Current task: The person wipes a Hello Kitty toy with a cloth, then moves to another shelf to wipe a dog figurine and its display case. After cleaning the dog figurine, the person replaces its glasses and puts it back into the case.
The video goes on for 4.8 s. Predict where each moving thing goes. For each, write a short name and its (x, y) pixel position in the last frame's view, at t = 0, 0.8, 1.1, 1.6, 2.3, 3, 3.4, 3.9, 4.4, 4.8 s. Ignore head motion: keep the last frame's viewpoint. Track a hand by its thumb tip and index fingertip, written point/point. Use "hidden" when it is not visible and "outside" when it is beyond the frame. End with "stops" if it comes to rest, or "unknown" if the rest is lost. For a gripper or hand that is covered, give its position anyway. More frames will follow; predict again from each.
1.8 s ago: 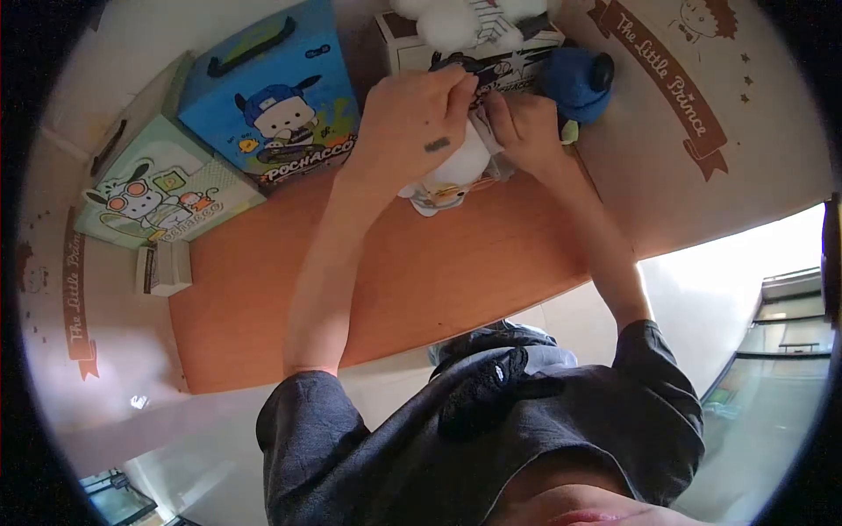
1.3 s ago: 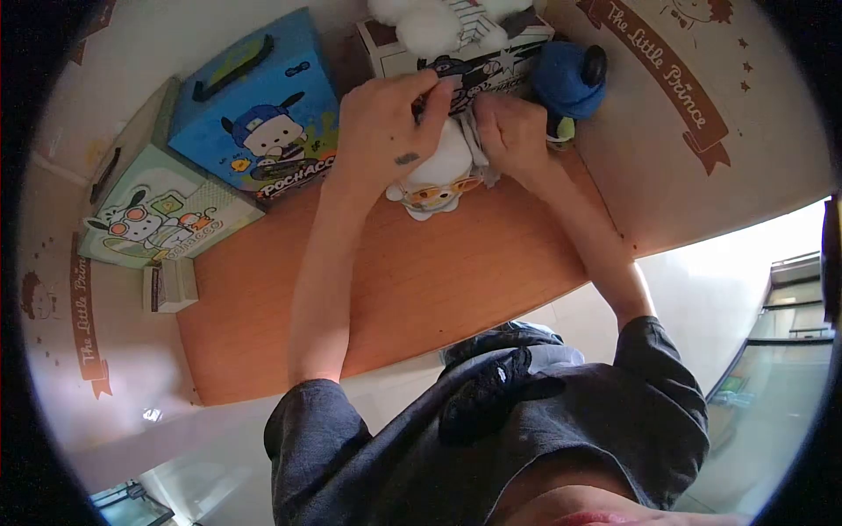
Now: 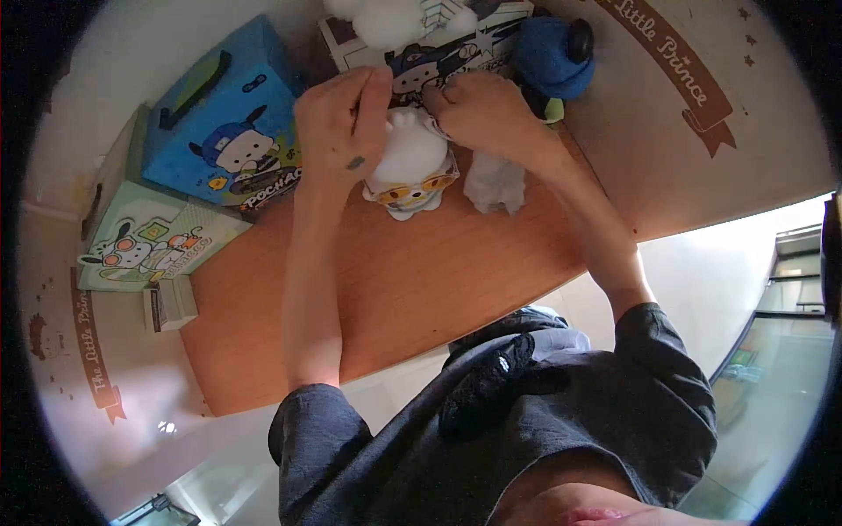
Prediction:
white dog figurine with black ears and glasses: (410, 158) (409, 158) (413, 162) (411, 159) (413, 162) (407, 158) (407, 143) (406, 151) (251, 318) (242, 338)
light gray wiping cloth: (492, 178) (492, 172) (512, 179) (442, 140) (505, 182) (457, 149) (459, 140) (450, 147) (434, 200) (252, 263)
left hand: (387, 75)/(379, 92) (373, 78)/(373, 85) (385, 79)/(381, 92) (377, 75)/(372, 102) (382, 78)/(381, 90) (371, 71)/(364, 101) (360, 67)/(369, 97) (358, 80)/(367, 100) (172, 291)/(204, 303) (171, 333)/(198, 289)
right hand: (428, 98)/(446, 106) (437, 95)/(452, 105) (445, 114)/(443, 101) (430, 119)/(442, 110) (433, 113)/(450, 107) (466, 110)/(460, 115) (458, 107)/(462, 115) (454, 110)/(450, 114) (449, 144)/(432, 158) (209, 225)/(217, 220)

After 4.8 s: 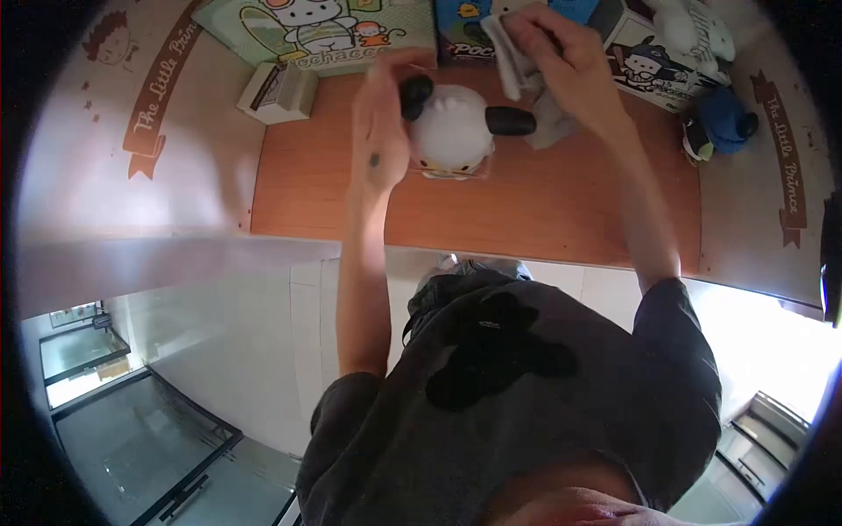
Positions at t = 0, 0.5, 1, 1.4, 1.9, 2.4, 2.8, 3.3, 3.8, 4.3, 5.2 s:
white dog figurine with black ears and glasses: (451, 129) (440, 138) (434, 121) (433, 124) (431, 120) stops
light gray wiping cloth: (524, 79) (457, 121) (453, 35) (454, 66) (472, 52) (465, 81) (452, 86) (438, 75) (436, 76) (452, 79) (471, 82)
left hand: (378, 72)/(425, 63) (443, 158)/(421, 118) (436, 163)/(408, 119) (437, 161)/(406, 118) (434, 165)/(406, 128) (433, 155)/(408, 122) (433, 159)/(408, 126) (435, 157)/(410, 125) (428, 150)/(406, 117) (433, 157)/(408, 120) (431, 157)/(406, 123)
right hand: (521, 27)/(516, 29) (466, 107)/(455, 83) (476, 7)/(471, 6) (446, 69)/(435, 56) (453, 23)/(449, 6) (442, 80)/(449, 66) (437, 81)/(433, 58) (430, 76)/(435, 57) (432, 70)/(444, 41) (431, 63)/(432, 49) (443, 69)/(440, 47)

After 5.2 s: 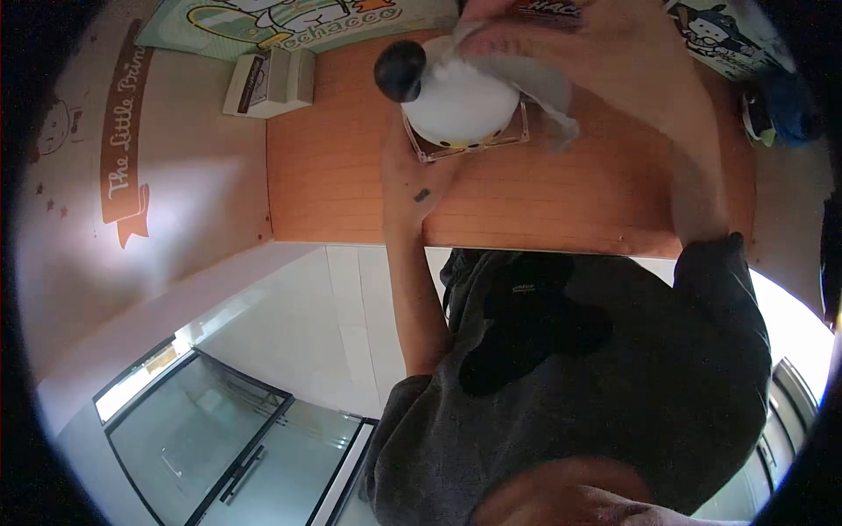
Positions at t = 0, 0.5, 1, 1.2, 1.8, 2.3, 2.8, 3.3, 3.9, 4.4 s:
light gray wiping cloth: (529, 76) (533, 104) (539, 88) (537, 91) (529, 97) (525, 92) (534, 106) (524, 81) (535, 106) (527, 107)
right hand: (484, 56)/(473, 19) (483, 68)/(477, 34) (494, 59)/(474, 28) (456, 63)/(449, 28) (481, 76)/(473, 47) (468, 89)/(455, 61) (488, 94)/(450, 62) (479, 39)/(464, 7) (512, 75)/(476, 53) (484, 72)/(470, 35)

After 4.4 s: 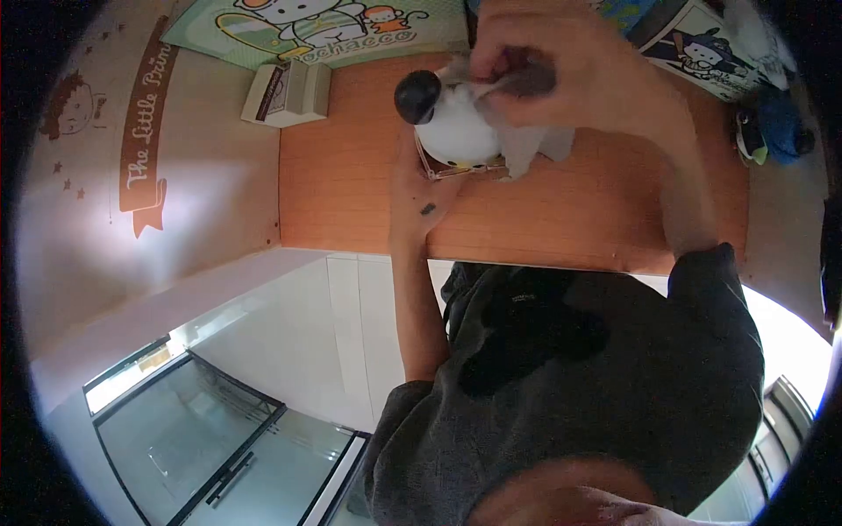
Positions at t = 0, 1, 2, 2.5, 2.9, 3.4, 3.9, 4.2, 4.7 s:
white dog figurine with black ears and glasses: (458, 124) (454, 125) (451, 122) (452, 122) (440, 118) (443, 121) stops
light gray wiping cloth: (526, 131) (504, 129) (502, 131) (495, 145) (497, 114) (493, 136) (491, 141) (502, 104) (499, 139)
right hand: (489, 99)/(479, 65) (500, 115)/(483, 81) (488, 88)/(476, 52) (468, 99)/(462, 77) (468, 0)/outside (461, 64)/(475, 51) (497, 94)/(498, 81) (531, 23)/(535, 12) (486, 115)/(473, 90)

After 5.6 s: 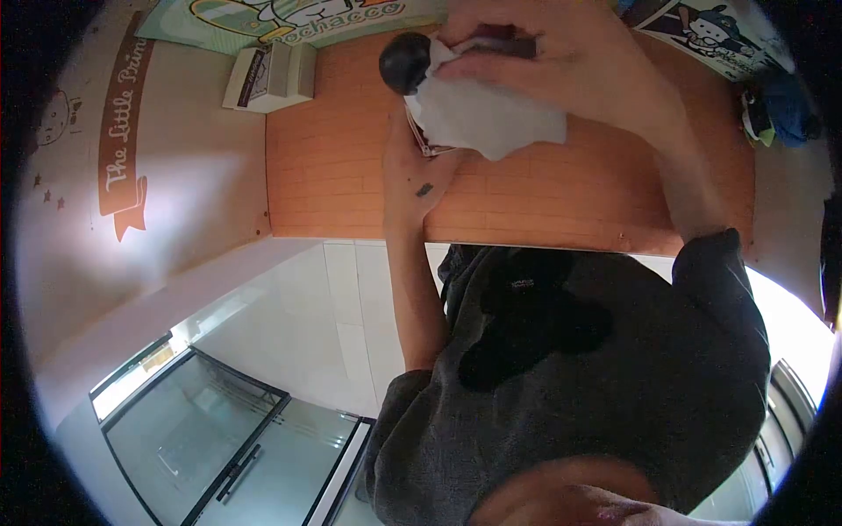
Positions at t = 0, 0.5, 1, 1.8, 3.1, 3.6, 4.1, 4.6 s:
white dog figurine with black ears and glasses: (437, 95) (456, 92) (454, 93) (444, 94) (435, 107) (431, 112) (432, 119) (444, 109)
light gray wiping cloth: (489, 113) (553, 85) (530, 100) (500, 100) (484, 108) (482, 107) (489, 117) (496, 110)
left hand: (466, 140)/(432, 107) (467, 138)/(432, 96) (471, 140)/(435, 96) (469, 139)/(433, 96) outside/(616, 479) outside/(620, 476) outside/(639, 469) (399, 481)/(571, 428)
right hand: (464, 67)/(468, 39) outside (515, 69)/(509, 36) (482, 64)/(472, 25) (466, 59)/(457, 37) (460, 59)/(462, 39) (469, 71)/(447, 40) (492, 44)/(465, 22)

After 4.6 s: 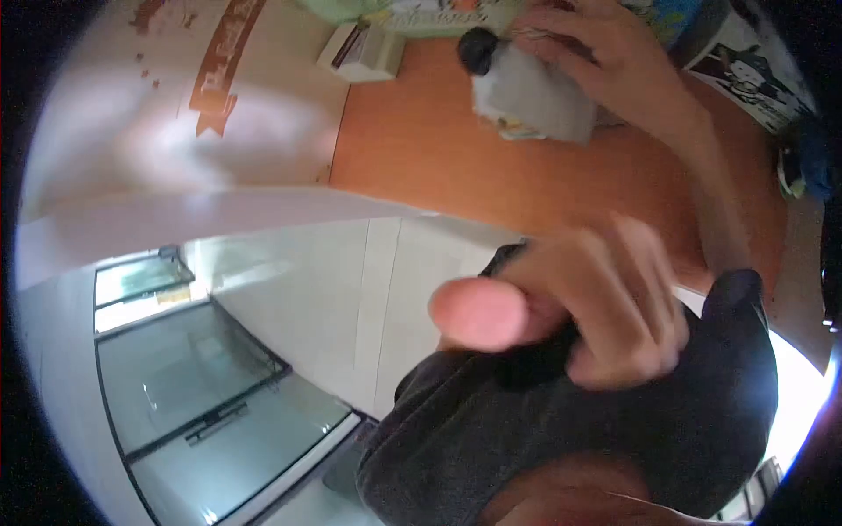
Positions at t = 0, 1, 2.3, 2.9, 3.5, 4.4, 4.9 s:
white dog figurine with black ears and glasses: (503, 87) (533, 93) (542, 95) (543, 95) (541, 100) (543, 109) (551, 104)
light gray wiping cloth: (542, 95) (497, 55) (461, 86) (481, 76) (478, 88) (481, 92) (485, 103)
left hand: (391, 308)/(565, 353) (506, 43)/(497, 27) (472, 108)/(480, 101) (491, 97)/(499, 88) (488, 108)/(502, 95) (499, 108)/(505, 98) (488, 115)/(497, 99)
right hand: (544, 45)/(526, 26) (518, 48)/outside (525, 33)/(537, 35) (535, 34)/(548, 46) (531, 43)/(541, 53) (541, 56)/(535, 63) (563, 46)/(547, 60)

